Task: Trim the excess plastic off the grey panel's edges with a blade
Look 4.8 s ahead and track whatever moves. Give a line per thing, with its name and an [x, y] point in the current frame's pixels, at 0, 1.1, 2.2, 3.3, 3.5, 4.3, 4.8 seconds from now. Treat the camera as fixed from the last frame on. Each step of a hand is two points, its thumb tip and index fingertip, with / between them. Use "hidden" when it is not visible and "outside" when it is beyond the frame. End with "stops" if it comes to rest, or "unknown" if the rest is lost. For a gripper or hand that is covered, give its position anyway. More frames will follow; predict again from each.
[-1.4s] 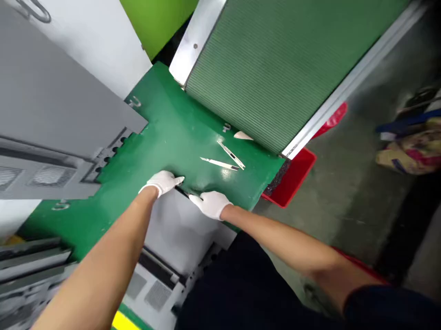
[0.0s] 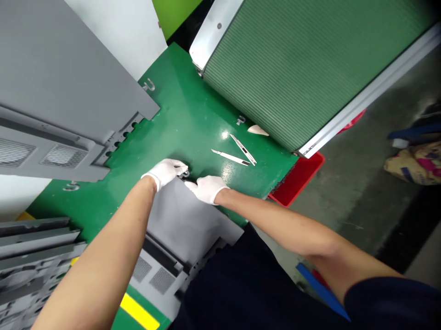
grey plastic panel: [178, 238] [178, 237] [182, 237] [166, 250] [133, 305] outside outside
slim metal utility knife: [230, 157] [230, 157] [230, 157] [222, 154] [222, 158] outside outside
small grey plastic hook: [185, 173] [185, 173] [181, 164] hidden hidden hidden hidden
left hand: [189, 169]/[188, 172] [190, 169]/[188, 171] [182, 159]/[181, 165] [119, 163]/[118, 169] outside unknown
right hand: [186, 182]/[199, 190] [182, 182]/[197, 190] [196, 178]/[205, 190] [227, 155]/[224, 156] [219, 166]/[217, 166] unknown

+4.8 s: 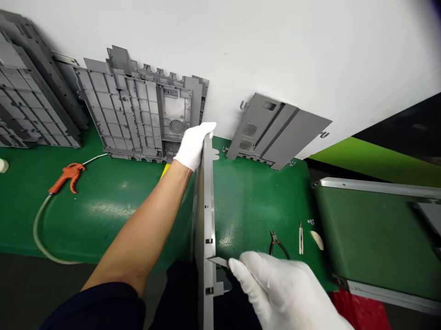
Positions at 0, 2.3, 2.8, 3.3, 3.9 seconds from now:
grey plastic panel: [205, 229] [205, 227] [205, 223] [190, 215] [200, 220]
slim metal utility knife: [226, 264] hidden [233, 239] [233, 218] [215, 245]
left hand: [215, 124]/[208, 136] [213, 125]/[207, 138] [215, 123]/[208, 136] [205, 133]/[207, 124] [212, 134]/[211, 127]

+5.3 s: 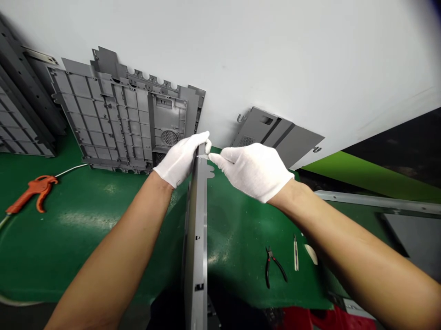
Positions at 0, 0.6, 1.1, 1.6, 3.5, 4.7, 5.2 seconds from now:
grey plastic panel: [197, 240] [197, 243] [196, 241] [198, 236] [267, 282] [262, 281] [257, 280]
slim metal utility knife: [210, 159] [210, 161] [208, 169] [230, 152] [314, 271] outside outside
left hand: [210, 132]/[208, 153] [210, 134]/[208, 155] [208, 133]/[206, 153] [216, 161]/[218, 147] [234, 150]/[235, 154] [267, 167]/[261, 167] [265, 162]/[254, 163]
right hand: [210, 157]/[229, 170] [211, 160]/[230, 171] [210, 166]/[230, 178] [236, 148]/[242, 176] [319, 278]/[288, 294] outside outside

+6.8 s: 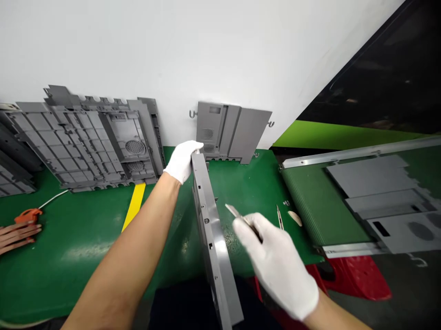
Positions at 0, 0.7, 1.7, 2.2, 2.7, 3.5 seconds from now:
grey plastic panel: [212, 238] [205, 225] [206, 225] [205, 221] [205, 210] [188, 185]
slim metal utility knife: [242, 221] [196, 156] [196, 164] [216, 142] [214, 155] [309, 237]
left hand: [204, 144]/[196, 150] [192, 138]/[190, 152] [192, 139]/[191, 153] [199, 155]/[197, 146] [191, 140]/[196, 151] [209, 174]/[193, 173]
right hand: [233, 230]/[246, 246] [197, 152]/[211, 165] [196, 161]/[216, 170] [217, 143]/[222, 161] [207, 159]/[210, 168] [315, 218]/[293, 217]

